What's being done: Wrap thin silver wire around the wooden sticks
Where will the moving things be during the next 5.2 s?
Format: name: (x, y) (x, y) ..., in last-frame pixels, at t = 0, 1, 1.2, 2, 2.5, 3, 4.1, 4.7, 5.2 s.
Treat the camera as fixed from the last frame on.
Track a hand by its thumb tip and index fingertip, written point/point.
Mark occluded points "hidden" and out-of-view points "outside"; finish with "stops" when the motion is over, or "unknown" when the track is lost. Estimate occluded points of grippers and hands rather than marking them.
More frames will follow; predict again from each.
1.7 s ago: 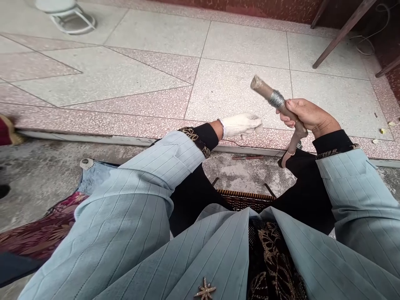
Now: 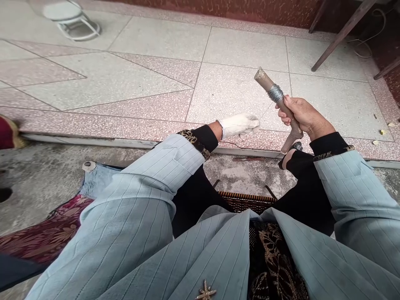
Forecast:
wooden stick with wire coil: (282, 102) (276, 103) (275, 103) (274, 106) (271, 106) (272, 105) (271, 107) (271, 106) (277, 106)
left hand: (263, 124)/(255, 131) (269, 122)/(267, 126) (268, 122)/(265, 124) (259, 116)/(260, 118) (259, 120)/(262, 122) (259, 119)/(259, 121) (263, 121)/(261, 120) (257, 114)/(258, 115) (256, 117)/(259, 121)
right hand: (282, 94)/(279, 107) (265, 116)/(270, 114) (264, 115)/(269, 113) (263, 111)/(267, 110) (259, 115)/(262, 114) (261, 113)/(267, 113) (260, 116)/(265, 115) (261, 113)/(267, 113) (265, 100)/(273, 109)

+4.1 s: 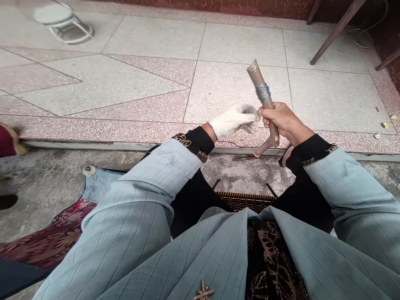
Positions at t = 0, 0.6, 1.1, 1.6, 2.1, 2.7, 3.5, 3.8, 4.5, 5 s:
wooden stick with wire coil: (267, 104) (267, 103) (273, 103) (270, 135) (271, 131) (263, 136) (275, 110) (262, 146) (273, 116) (273, 143)
thin silver wire: (258, 115) (257, 113) (258, 114) (257, 127) (256, 131) (246, 129) (252, 127) (246, 134) (256, 129) (254, 136)
left hand: (260, 119)/(257, 118) (254, 112)/(254, 113) (253, 115)/(256, 119) (253, 130)/(255, 130) (254, 138)/(254, 140) (246, 135)/(243, 137) (248, 137)/(248, 142) (242, 134)/(241, 138) (255, 138)/(253, 144) (251, 136)/(249, 140)
right hand: (257, 114)/(262, 113) (258, 111)/(263, 111) (261, 98)/(269, 106) (266, 142)/(272, 144) (269, 140)/(276, 136) (264, 140)/(263, 145) (272, 105)/(273, 114) (262, 146)/(268, 152) (268, 115)/(272, 123) (271, 144)/(276, 149)

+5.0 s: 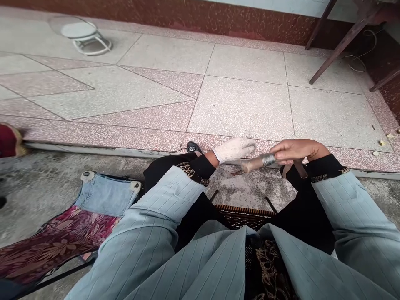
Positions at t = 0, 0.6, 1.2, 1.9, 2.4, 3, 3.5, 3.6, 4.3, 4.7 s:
wooden stick with wire coil: (276, 157) (278, 127) (272, 159) (274, 130) (269, 162) (270, 136) (270, 158) (269, 161) (279, 121) (268, 157)
thin silver wire: (257, 149) (260, 146) (254, 146) (257, 142) (253, 147) (257, 147) (256, 151) (255, 150) (264, 135) (258, 149)
left hand: (254, 150)/(252, 153) (257, 152)/(256, 158) (251, 145)/(250, 149) (255, 149)/(253, 154) (250, 145)/(249, 149) (257, 153)/(255, 160) (253, 153)/(250, 157) (253, 150)/(249, 155) (265, 142)/(258, 149) (256, 148)/(253, 151)
right hand: (274, 159)/(279, 164) (275, 123)/(275, 132) (272, 161)/(280, 165) (273, 123)/(272, 134) (267, 165)/(278, 166) (266, 133)/(273, 142) (270, 160)/(279, 163) (270, 162)/(280, 164) (277, 114)/(272, 124) (269, 157)/(277, 163)

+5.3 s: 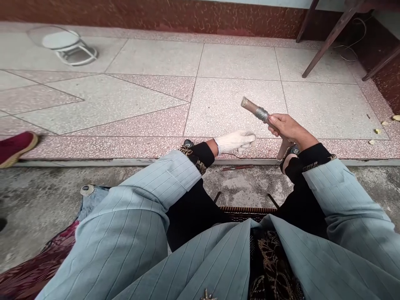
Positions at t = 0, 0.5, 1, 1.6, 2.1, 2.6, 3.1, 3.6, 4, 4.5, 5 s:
wooden stick with wire coil: (269, 121) (267, 126) (265, 141) (265, 124) (266, 132) (267, 136) (271, 123) (266, 158) (271, 122) (267, 152) (267, 140)
thin silver wire: (257, 132) (254, 131) (253, 142) (256, 133) (255, 135) (255, 141) (254, 138) (252, 146) (257, 140) (252, 145) (255, 141)
left hand: (259, 139)/(254, 146) (253, 137)/(248, 142) (252, 145)/(248, 148) (259, 138)/(255, 145) (252, 141)/(250, 144) (255, 150)/(252, 154) (253, 146)/(250, 150) (250, 146)/(248, 147) (256, 150)/(253, 154) (249, 146)/(247, 149) (254, 146)/(250, 150)
right hand: (266, 118)/(268, 127) (264, 117)/(262, 130) (260, 144)/(267, 145) (262, 117)/(263, 128) (264, 127)/(268, 138) (262, 139)/(271, 141) (267, 117)/(268, 128) (263, 161)/(274, 161) (265, 117)/(267, 127) (266, 153)/(274, 156) (262, 142)/(271, 144)

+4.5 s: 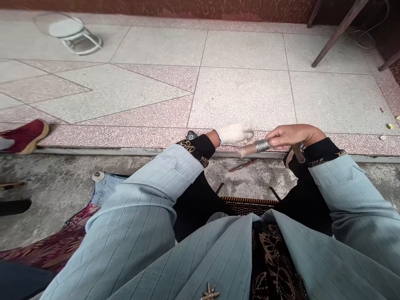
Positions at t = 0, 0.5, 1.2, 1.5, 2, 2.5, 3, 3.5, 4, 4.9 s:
wooden stick with wire coil: (270, 143) (271, 132) (269, 140) (269, 146) (275, 114) (270, 146) (276, 116) (270, 145) (274, 123) (271, 151)
thin silver wire: (255, 137) (258, 133) (256, 134) (258, 140) (261, 131) (256, 138) (261, 133) (258, 139) (261, 133) (259, 144)
left hand: (252, 137)/(250, 141) (257, 138)/(253, 142) (256, 142)/(253, 143) (257, 142)/(254, 145) (258, 142)/(256, 144) (254, 136)/(250, 140) (260, 141)/(256, 145) (254, 139)/(252, 143) (260, 140)/(256, 145) (257, 147)/(254, 149)
right hand: (269, 144)/(277, 147) (266, 134)/(274, 136) (267, 142)/(276, 147) (265, 148)/(274, 148) (271, 107)/(270, 119) (269, 148)/(279, 150) (271, 115)/(275, 123) (270, 146)/(280, 150) (268, 124)/(276, 129) (269, 154)/(281, 152)

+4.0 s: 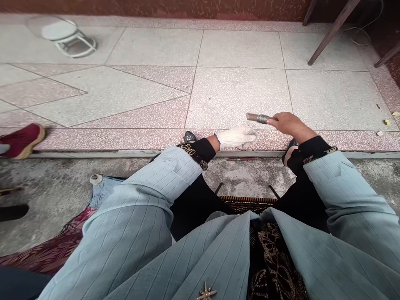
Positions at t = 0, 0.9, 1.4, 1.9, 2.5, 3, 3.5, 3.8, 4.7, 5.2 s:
wooden stick with wire coil: (271, 122) (268, 150) (268, 116) (267, 138) (268, 116) (265, 145) (269, 115) (268, 119) (274, 113) (265, 145)
thin silver wire: (258, 132) (256, 143) (256, 128) (255, 132) (256, 127) (254, 137) (257, 130) (256, 133) (257, 131) (255, 135)
left hand: (256, 139)/(253, 144) (254, 146)/(251, 148) (257, 134)/(254, 139) (254, 138)/(252, 140) (257, 134)/(253, 139) (251, 136)/(249, 139) (258, 138)/(256, 144) (254, 140)/(253, 145) (256, 139)/(251, 143) (251, 133)/(248, 137)
right hand: (265, 123)/(273, 128) (266, 152)/(278, 150) (264, 113)/(269, 123) (265, 138)/(277, 143) (264, 112)/(268, 123) (264, 147)/(276, 149) (264, 109)/(266, 120) (263, 113)/(267, 126) (269, 107)/(270, 119) (264, 147)/(275, 150)

